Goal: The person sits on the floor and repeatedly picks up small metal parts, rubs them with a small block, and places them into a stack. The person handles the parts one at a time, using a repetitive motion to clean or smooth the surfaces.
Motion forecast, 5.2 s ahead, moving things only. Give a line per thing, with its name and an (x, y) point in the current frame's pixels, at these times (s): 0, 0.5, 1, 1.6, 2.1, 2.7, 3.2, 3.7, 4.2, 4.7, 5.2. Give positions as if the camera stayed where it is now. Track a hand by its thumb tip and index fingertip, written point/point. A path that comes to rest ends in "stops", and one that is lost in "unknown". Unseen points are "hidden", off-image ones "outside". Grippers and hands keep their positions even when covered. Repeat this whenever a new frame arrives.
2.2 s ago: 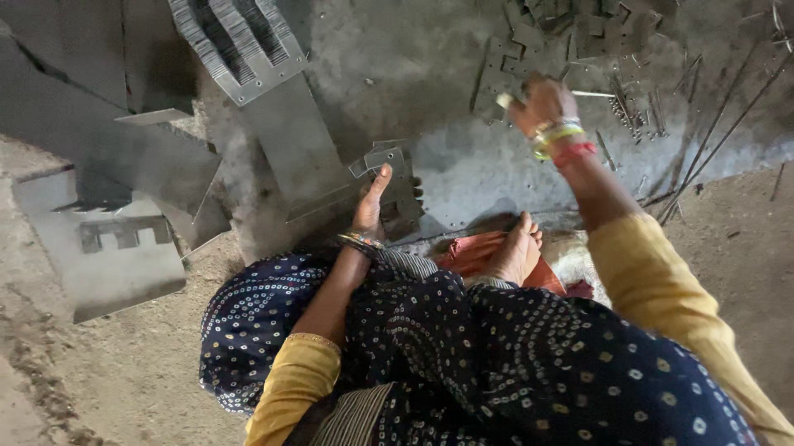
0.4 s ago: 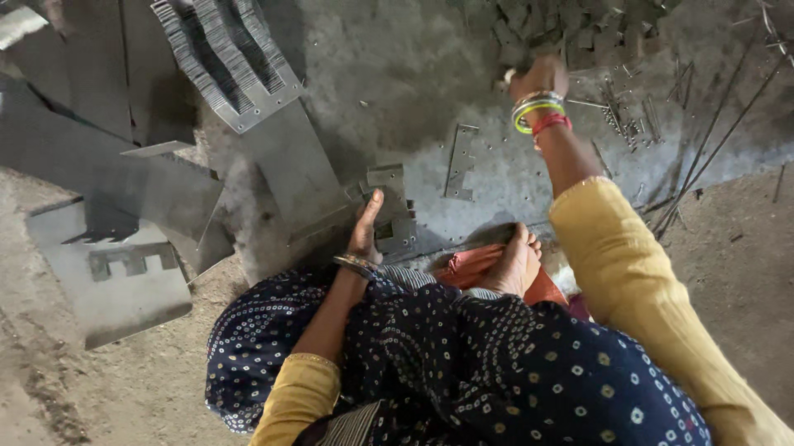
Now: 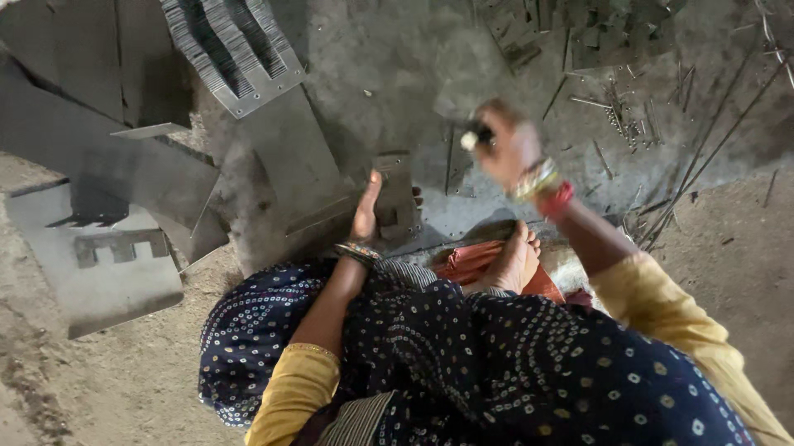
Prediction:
small stack of E-shaped metal plates: (393, 198) (394, 203) (394, 210) (395, 207) (393, 204) (394, 200) (397, 194) (443, 203) (416, 190) stops
left hand: (372, 179)/(404, 184) (381, 178)/(401, 183) (379, 191)/(403, 194) (389, 186)/(402, 187) (388, 181)/(399, 186) (368, 174)/(402, 181) (378, 180)/(396, 183) (431, 190)/(431, 187) (395, 157)/(389, 150) (393, 182)/(384, 177) (403, 218)/(404, 198)
right hand: (479, 140)/(476, 122) (530, 122)/(541, 91) (478, 89)/(478, 60) (463, 151)/(460, 131) (461, 163)/(465, 130) (493, 140)/(468, 123) (428, 188)/(432, 146) (444, 216)/(438, 163) (431, 196)/(440, 147) (433, 196)/(433, 171) (430, 199)/(422, 158)

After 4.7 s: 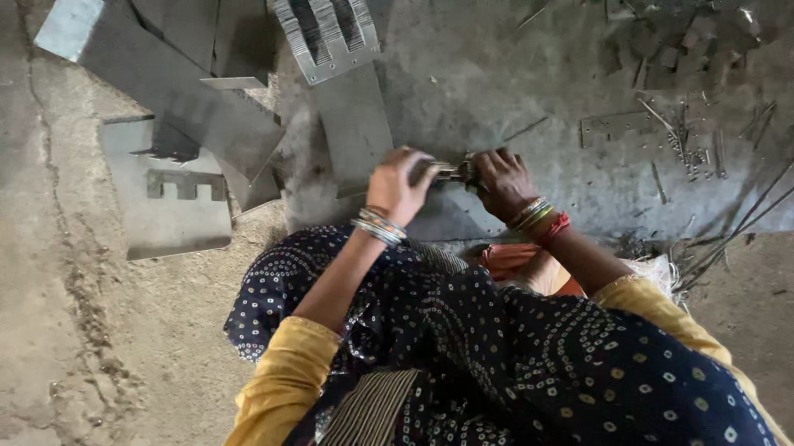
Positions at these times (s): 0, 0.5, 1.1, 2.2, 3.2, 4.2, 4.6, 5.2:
small stack of E-shaped metal plates: (452, 171) (455, 175) (447, 171) (341, 190) hidden hidden hidden hidden
pair of long thin metal rods: (742, 217) (742, 217) (742, 217) hidden hidden (726, 159) (724, 175) (708, 121)
left hand: (435, 169)/(426, 163) (438, 206)/(442, 187) (433, 190)/(429, 160) (365, 193)/(362, 184) outside (365, 139)/(333, 101) (386, 139)/(362, 110) (400, 200)/(410, 183)
right hand: (470, 189)/(475, 164) (468, 192)/(467, 149) (463, 184)/(464, 159) (315, 75)/(289, 20) outside (666, 197)/(690, 191) (654, 233)/(671, 234) (654, 192)/(672, 177)

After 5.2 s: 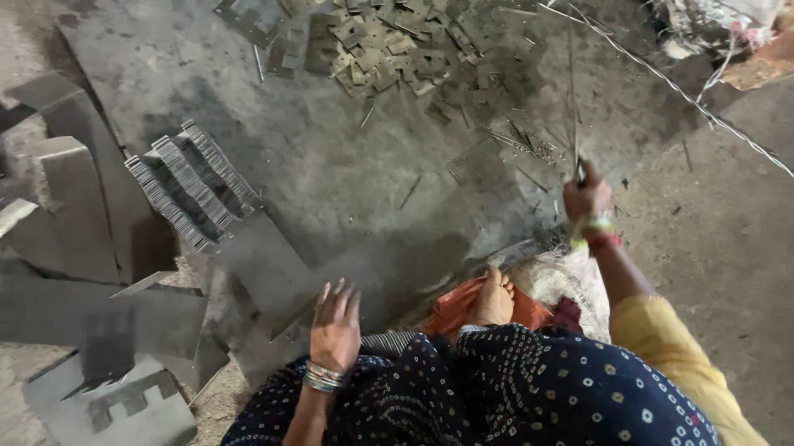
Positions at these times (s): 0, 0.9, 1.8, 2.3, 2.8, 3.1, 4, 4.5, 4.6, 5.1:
pair of long thin metal rods: (574, 105) (528, 73) (488, 94) (428, 11) (466, 76) (368, 16) (384, 81) (403, 137) (425, 142) (472, 122)
left hand: (356, 309)/(356, 288) (346, 334)/(351, 321) (375, 304)/(368, 285) (368, 302)/(365, 294) (373, 298)/(369, 285) (362, 291)/(358, 285) (378, 293)/(372, 282) (379, 291)/(373, 282) (380, 291)/(374, 282) (384, 291)/(379, 282)
right hand: (572, 180)/(579, 159) (524, 131)/(532, 108) (502, 162)/(510, 133) (414, 52)/(424, 39) (475, 135)/(484, 117) (369, 63)/(384, 45) (418, 144)/(425, 121) (490, 171)/(479, 147) (515, 168)/(500, 146) (516, 142)/(522, 139)

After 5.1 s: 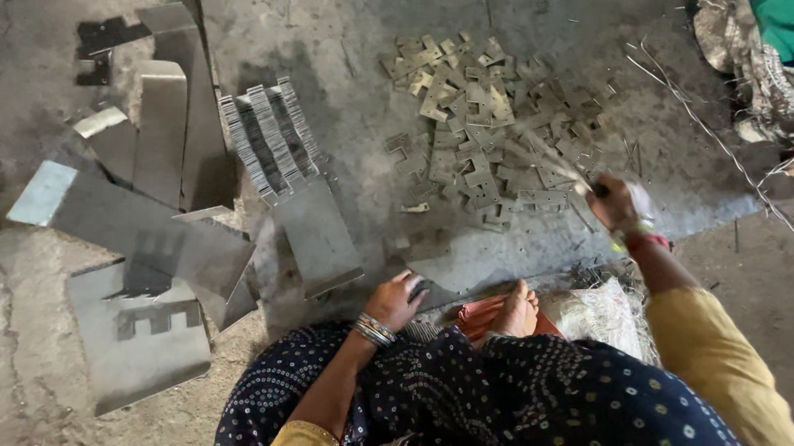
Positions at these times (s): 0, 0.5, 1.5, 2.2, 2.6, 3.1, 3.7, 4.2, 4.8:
pair of long thin metal rods: (548, 159) (521, 137) (558, 186) (630, 191) (594, 208) (555, 130) (600, 199) (643, 184) (644, 192)
left hand: (428, 290)/(423, 281) (428, 289)/(422, 273) (442, 290)/(438, 276) (455, 291)/(448, 273) (453, 291)/(448, 274) (439, 282)/(430, 272) (473, 287)/(466, 273) (429, 287)/(421, 277) (436, 226)/(414, 210)
right hand: (586, 190)/(591, 188) (545, 187)/(549, 173) (552, 200)/(542, 205) (589, 225)/(599, 218) (560, 252)/(571, 233) (535, 171)/(544, 156) (582, 238)/(595, 211) (596, 234)/(618, 212) (470, 180)/(488, 140)

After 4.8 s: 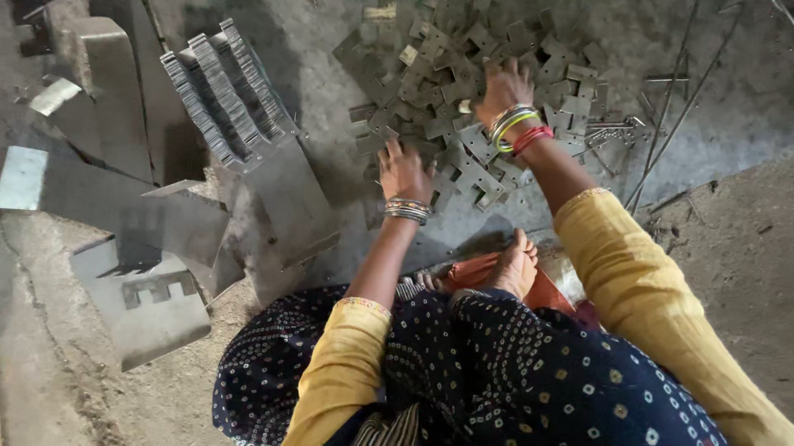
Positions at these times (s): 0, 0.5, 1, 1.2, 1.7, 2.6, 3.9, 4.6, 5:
loose bunch of E-shaped metal plates: hidden hidden hidden hidden hidden (387, 163) (397, 202) (388, 219) (387, 212)
left hand: (436, 166)/(410, 149) (423, 175)/(409, 151) (397, 165)/(389, 161) (407, 160)/(405, 155) (397, 164)/(386, 147) (399, 159)/(387, 154) (383, 193)/(399, 187) (349, 203)/(359, 189) (350, 204)/(359, 189)
right hand: (473, 110)/(493, 60) (479, 109)/(492, 80) (501, 127)/(505, 118) (440, 144)/(435, 130) (304, 308)/(242, 278) (479, 114)/(485, 93) (472, 184)/(470, 164) (424, 182)/(437, 155) (427, 189)/(430, 168)

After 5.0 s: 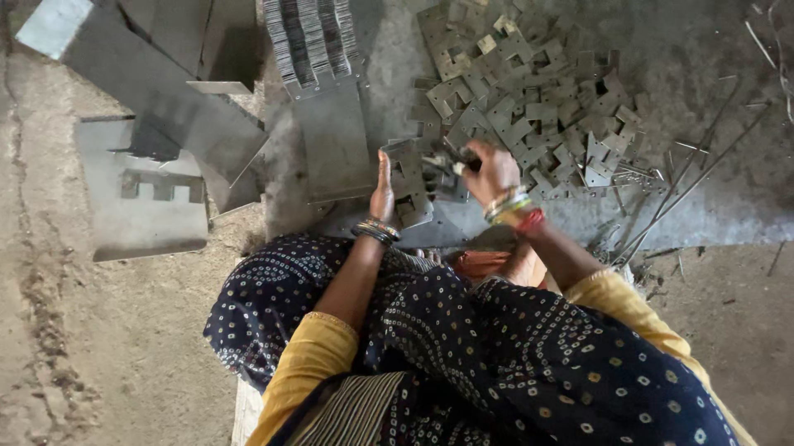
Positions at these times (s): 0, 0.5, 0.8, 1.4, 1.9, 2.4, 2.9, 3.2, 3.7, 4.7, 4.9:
loose bunch of E-shaped metal plates: (408, 183) (413, 188) (420, 191) (427, 195) (429, 196) (441, 215) (449, 197) (447, 213) (454, 192) (459, 198) (446, 203)
left hand: (378, 162)/(385, 154) (389, 159)/(426, 165) (395, 168)/(412, 169) (409, 168)/(440, 180) (405, 160)/(431, 164) (423, 165)/(443, 167) (426, 172)/(434, 163) (433, 182)/(448, 180) (448, 180)/(458, 184) (433, 171)/(437, 157) (419, 172)/(422, 156)
right hand: (458, 170)/(466, 152) (509, 146)/(518, 119) (495, 152)/(506, 133) (519, 125)/(551, 103) (510, 167)/(509, 150) (589, 145)/(571, 131) (562, 191)/(542, 173) (566, 184)/(559, 166) (630, 145)/(656, 138) (564, 186)/(568, 168) (544, 188)/(535, 169)

